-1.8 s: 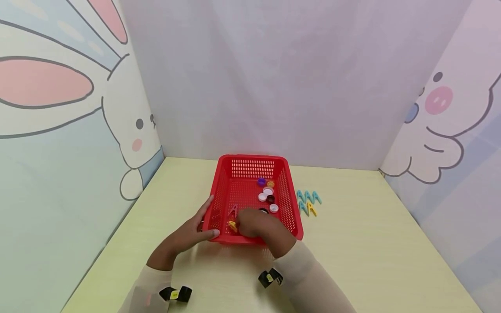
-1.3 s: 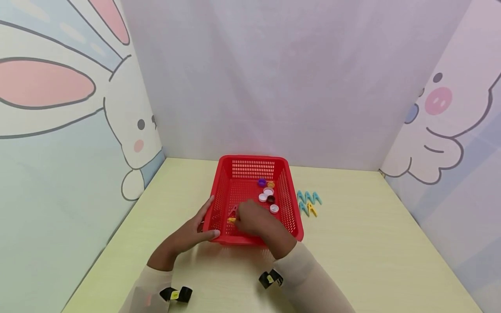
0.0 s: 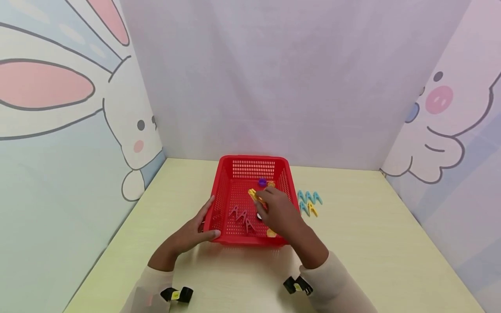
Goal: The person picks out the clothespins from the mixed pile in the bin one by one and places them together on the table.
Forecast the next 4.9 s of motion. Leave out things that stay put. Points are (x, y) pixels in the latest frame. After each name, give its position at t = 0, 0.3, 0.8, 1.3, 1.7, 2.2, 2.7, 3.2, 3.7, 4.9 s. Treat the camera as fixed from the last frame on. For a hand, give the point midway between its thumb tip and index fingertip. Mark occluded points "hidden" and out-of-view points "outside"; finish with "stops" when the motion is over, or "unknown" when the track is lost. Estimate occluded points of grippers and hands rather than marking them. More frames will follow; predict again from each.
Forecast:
yellow clothespin: (255, 197) (267, 192) (293, 187) (311, 190) (318, 191) (321, 197) (321, 206) (321, 208) stops
right hand: (252, 207) (265, 201) (292, 194) (314, 193) (321, 194) (324, 200) (323, 210) (322, 213) (325, 215) (322, 204)

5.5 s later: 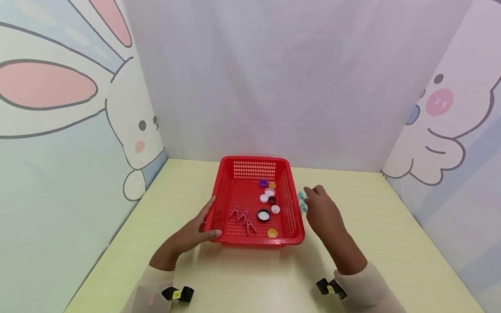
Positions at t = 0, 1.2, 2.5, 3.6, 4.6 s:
red clothespin: (250, 227) (250, 227) hidden hidden (264, 198)
right hand: (307, 197) (254, 223) (239, 231) (245, 230) (262, 213)

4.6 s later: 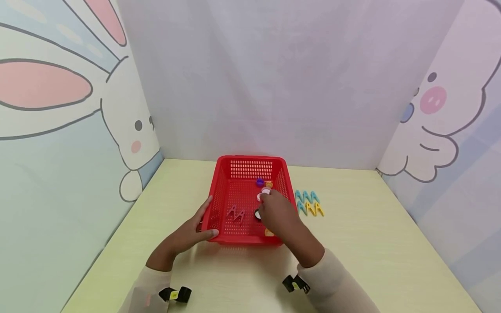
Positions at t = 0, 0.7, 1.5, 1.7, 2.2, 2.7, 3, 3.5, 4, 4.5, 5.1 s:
red clothespin: (261, 197) (296, 186) (307, 199) (307, 203) (305, 212) (305, 217) stops
right hand: (258, 212) (296, 192) (308, 208) (307, 214) (304, 221) (302, 227) (301, 228) (302, 230) (303, 226) (308, 220) (309, 205)

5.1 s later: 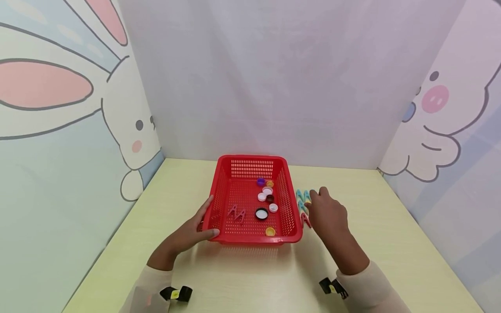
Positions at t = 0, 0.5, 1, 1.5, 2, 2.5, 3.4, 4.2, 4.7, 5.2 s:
red clothespin: (240, 215) (240, 215) (240, 215) (240, 215) (240, 215) (240, 215) (236, 219) (236, 220) (237, 215) (247, 207)
right hand: (310, 205) (288, 202) (264, 210) (248, 219) (242, 225) (243, 230) (242, 238) (239, 229) (239, 220) (242, 219)

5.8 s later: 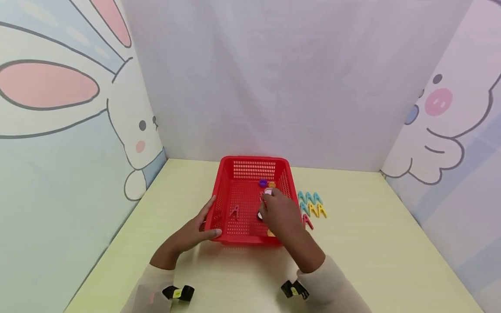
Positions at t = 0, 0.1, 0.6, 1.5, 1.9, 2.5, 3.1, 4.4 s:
red clothespin: (261, 198) (266, 195) (289, 194) (320, 202) (319, 209) (319, 220) (318, 222) (316, 223)
right hand: (261, 210) (265, 208) (289, 204) (322, 208) (321, 216) (317, 225) (316, 230) (319, 229)

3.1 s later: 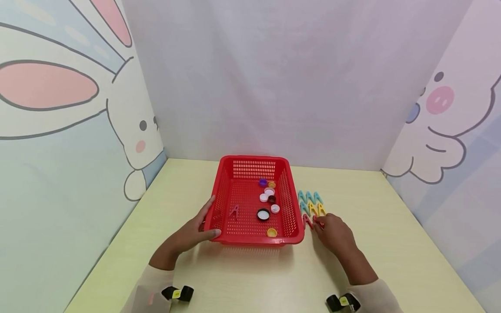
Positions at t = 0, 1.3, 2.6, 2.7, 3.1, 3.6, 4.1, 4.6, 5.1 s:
right hand: (316, 230) (320, 229) (296, 211) (291, 211) (267, 211) (250, 214) (247, 216) (239, 226) (233, 233)

